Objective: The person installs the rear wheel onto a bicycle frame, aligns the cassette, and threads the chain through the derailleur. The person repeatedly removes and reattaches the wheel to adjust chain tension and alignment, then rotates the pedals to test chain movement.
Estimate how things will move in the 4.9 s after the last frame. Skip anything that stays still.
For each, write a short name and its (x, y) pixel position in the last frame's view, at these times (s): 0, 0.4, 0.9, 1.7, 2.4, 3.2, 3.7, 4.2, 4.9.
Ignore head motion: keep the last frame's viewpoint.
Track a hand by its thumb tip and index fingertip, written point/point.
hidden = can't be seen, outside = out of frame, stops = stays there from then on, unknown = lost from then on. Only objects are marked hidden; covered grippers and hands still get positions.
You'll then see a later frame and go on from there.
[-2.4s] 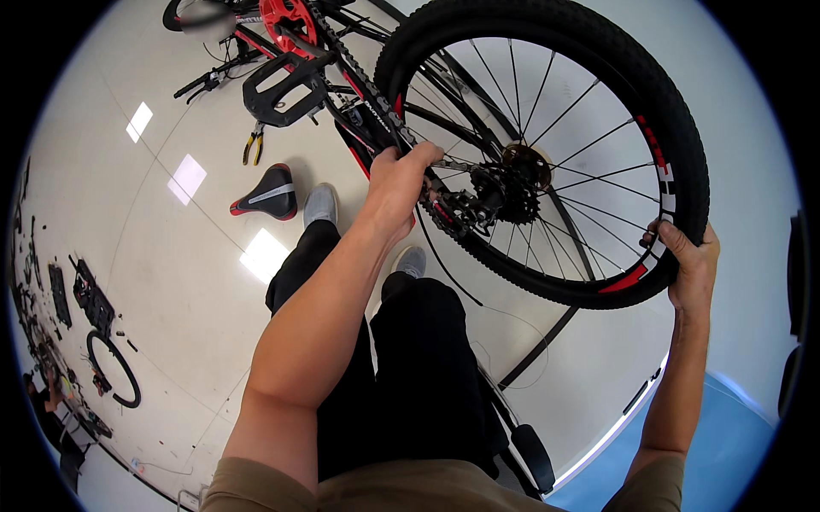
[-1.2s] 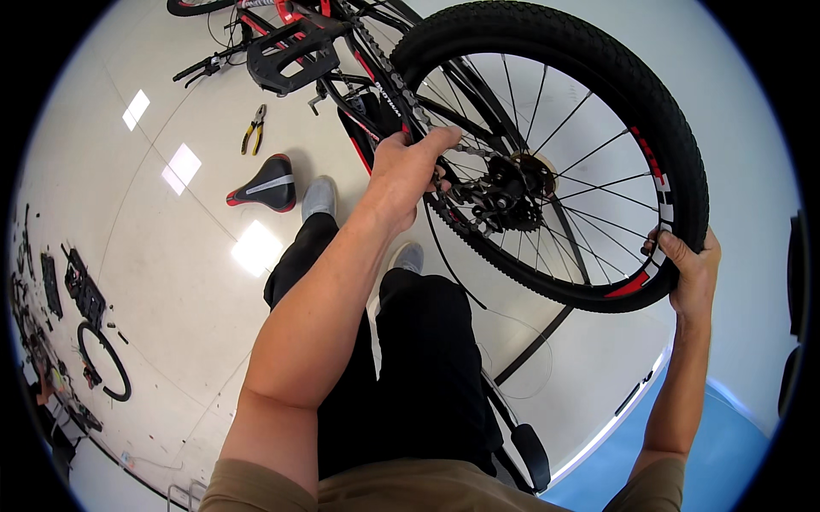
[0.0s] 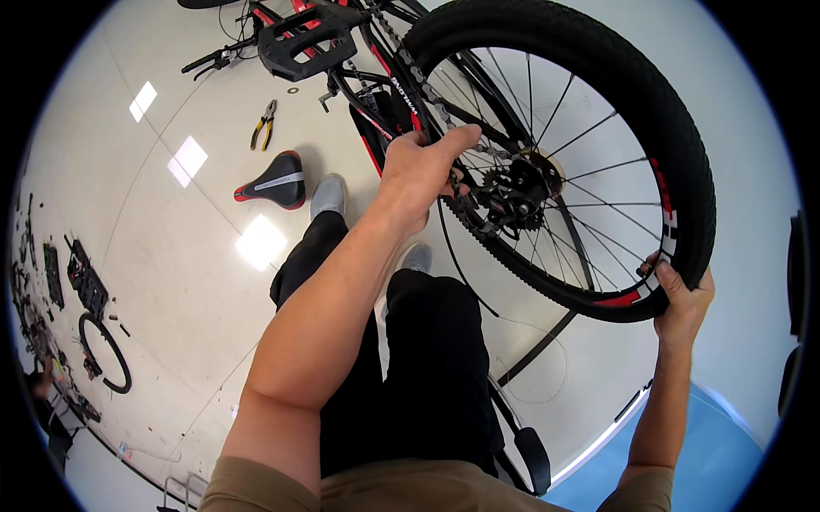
bicycle rear wheel with cassette: (538, 174) (534, 176) (526, 171) (521, 161) (563, 229) (590, 190) (577, 163) (583, 153) (567, 132)
black and red bicycle frame: (343, 18) (342, 33) (342, 31) (332, 3) (351, 18) (387, 18) (397, 16) (406, 16) (347, 22)
left hand: (474, 127)/(462, 147) (463, 125)/(452, 144) (462, 127)/(452, 148) (463, 127)/(451, 146) (441, 123)/(436, 139) (424, 124)/(428, 136) (417, 129)/(425, 134) (409, 127)/(415, 137) (405, 134)/(406, 144)
right hand: (664, 261)/(669, 243) (673, 273)/(672, 252) (663, 270)/(663, 250) (645, 277)/(654, 260) (612, 315)/(624, 306) (604, 217)/(614, 211) (614, 175)/(631, 160) (609, 172)/(623, 164) (375, 141)/(374, 146)

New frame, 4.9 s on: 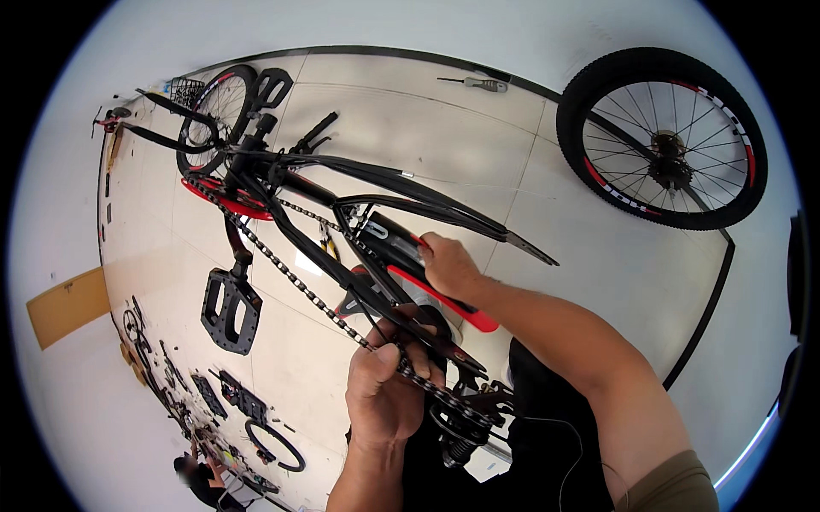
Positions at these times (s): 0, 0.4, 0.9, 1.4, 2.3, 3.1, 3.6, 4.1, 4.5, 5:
bicycle rear wheel with cassette: (665, 146) (665, 146) (665, 146) (665, 146) (689, 152) (713, 292) (701, 489) (655, 495) outside outside
black and red bicycle frame: (261, 179) (256, 179) (255, 183) (254, 180) (257, 171) (237, 203) (242, 220) (248, 203) (230, 211) (209, 255)
left hand: (376, 342)/(414, 306) (378, 346)/(413, 309) (372, 350)/(411, 313) (370, 349)/(411, 312) (378, 325)/(405, 300) (401, 296)/(422, 288) (411, 283)/(428, 288) (425, 263)/(437, 267) (424, 287)/(440, 279) (420, 339)/(439, 334)
right hand: (419, 246)/(424, 247) (423, 236)/(422, 229) (419, 240)/(418, 227) (426, 243)/(431, 229) (740, 134)/(742, 106) (750, 289)/(760, 274) unknown

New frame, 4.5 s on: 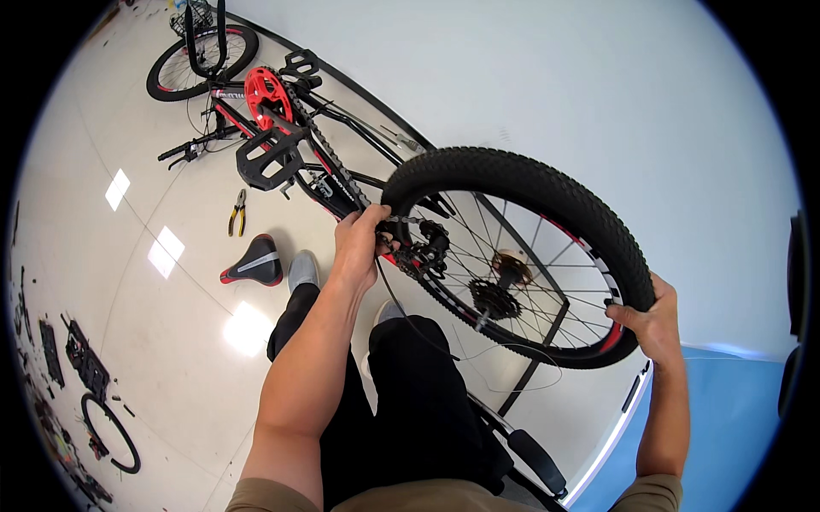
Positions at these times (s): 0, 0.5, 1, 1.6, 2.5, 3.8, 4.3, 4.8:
bicycle rear wheel with cassette: (510, 266) (486, 283) (486, 307) (485, 326) (453, 350) (443, 338) (557, 247) (564, 235)
black and red bicycle frame: (287, 110) (282, 117) (293, 134) (287, 128) (279, 132) (283, 121) (286, 102) (302, 96)
left hand: (384, 208)/(384, 215) (394, 217)/(394, 227) (395, 227)/(398, 239) (399, 230)/(401, 244) (410, 244)/(411, 250) (415, 248)/(418, 251) (422, 241)/(429, 244) (403, 226)/(413, 232)
right hand: (612, 313)/(620, 288) (609, 304)/(615, 277) (613, 298)/(619, 269) (606, 298)/(617, 283) (597, 294)/(609, 273) (597, 295)/(607, 270) (578, 284)/(595, 265) (556, 308)/(570, 290)

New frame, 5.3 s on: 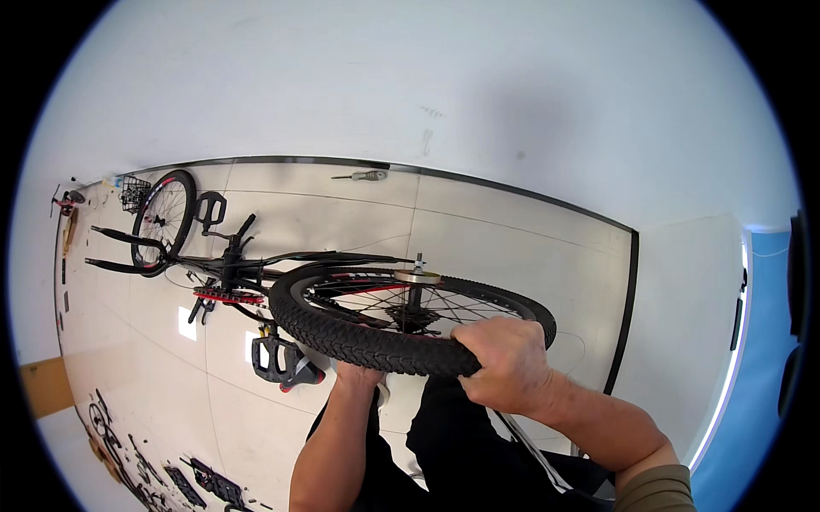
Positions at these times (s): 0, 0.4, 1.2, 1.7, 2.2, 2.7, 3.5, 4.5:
bicycle rear wheel with cassette: (414, 310) (412, 311) (417, 301) (417, 302) (420, 301) (419, 301) (413, 301) (390, 292)
black and red bicycle frame: (236, 274) (232, 275) (233, 271) (231, 272) (232, 271) (230, 270) (231, 277) (266, 296)
left hand: (346, 319)/(361, 326) (347, 315)/(359, 316) (352, 312)/(362, 306) (352, 313)/(362, 304) (351, 312)/(364, 303) (349, 314)/(361, 306) (352, 309)/(364, 297) (364, 298)/(361, 299)
right hand: (473, 362)/(462, 342) (475, 355)/(466, 340) (477, 340)/(470, 327) (477, 337)/(469, 323) (482, 341)/(474, 324) (482, 341)/(472, 322) (472, 335)/(465, 313) (454, 280)/(456, 257)

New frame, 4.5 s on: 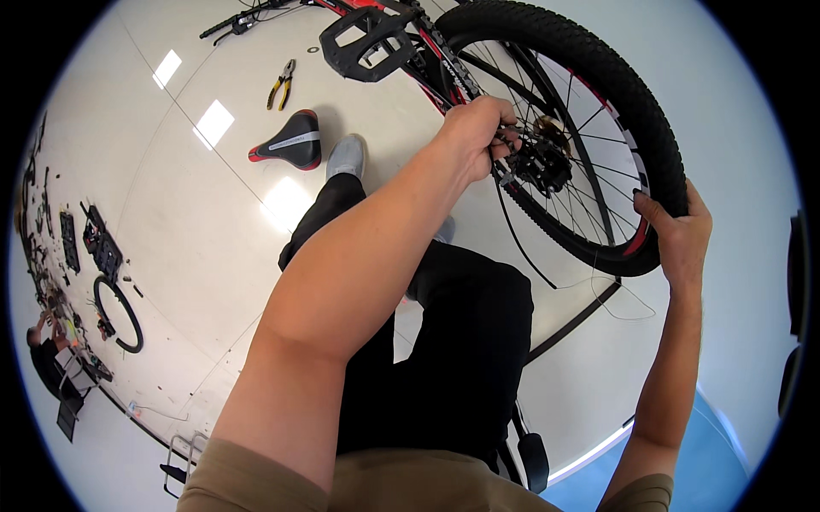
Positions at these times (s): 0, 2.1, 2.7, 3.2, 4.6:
bicycle rear wheel with cassette: (556, 141) (568, 134) (565, 130) (560, 128) (547, 125)
black and red bicycle frame: (400, 18) (453, 52) (437, 47) (438, 41) outside
left hand: (512, 119)/(505, 116) (520, 82)/(518, 84) (514, 85)/(513, 87) (507, 85)/(507, 88) (467, 135)/(472, 130)
right hand: (642, 196)/(652, 184) (662, 147)/(670, 137) (664, 145)/(673, 141) (664, 146)/(673, 139) (592, 177)/(607, 166)

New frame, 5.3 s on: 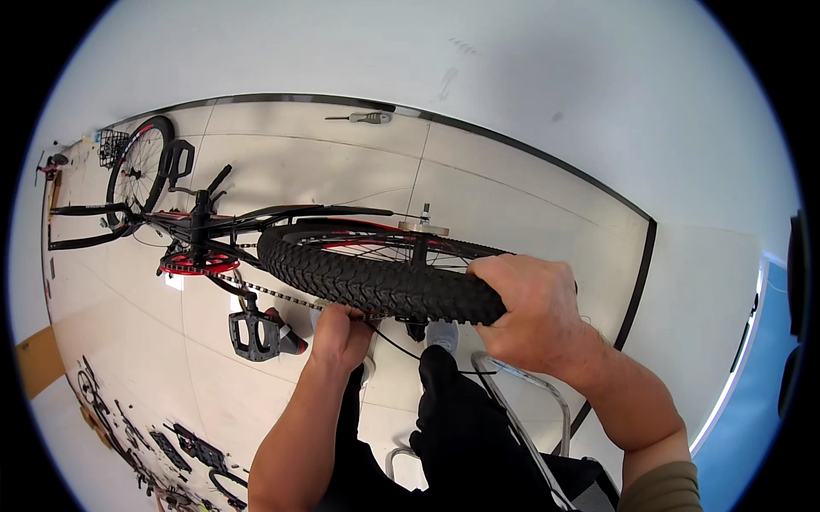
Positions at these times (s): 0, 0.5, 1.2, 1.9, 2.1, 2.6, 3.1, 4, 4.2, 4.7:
bicycle rear wheel with cassette: (416, 266) (423, 261) (405, 267) (428, 252) (428, 254) (396, 232) (383, 249) stops
black and red bicycle frame: (205, 230) (210, 225) (206, 228) (207, 225) (205, 228) (207, 221) (203, 226) (191, 247) (195, 237) (193, 237)
left hand: (352, 281)/(366, 274) (355, 291)/(364, 285) (362, 292)/(365, 286) (360, 309)/(359, 284) (348, 297)/(360, 283) (375, 279)/(377, 270) (376, 273)/(381, 266) (410, 341)/(412, 309) (397, 309)/(401, 284) (394, 309)/(395, 281)
right hand: (485, 307)/(484, 283) (491, 307)/(487, 283) (475, 314)/(477, 290) (475, 328)/(469, 308) (475, 327)/(469, 306) (475, 255)/(483, 225) (446, 244)/(459, 211) (444, 233)/(464, 201) stops

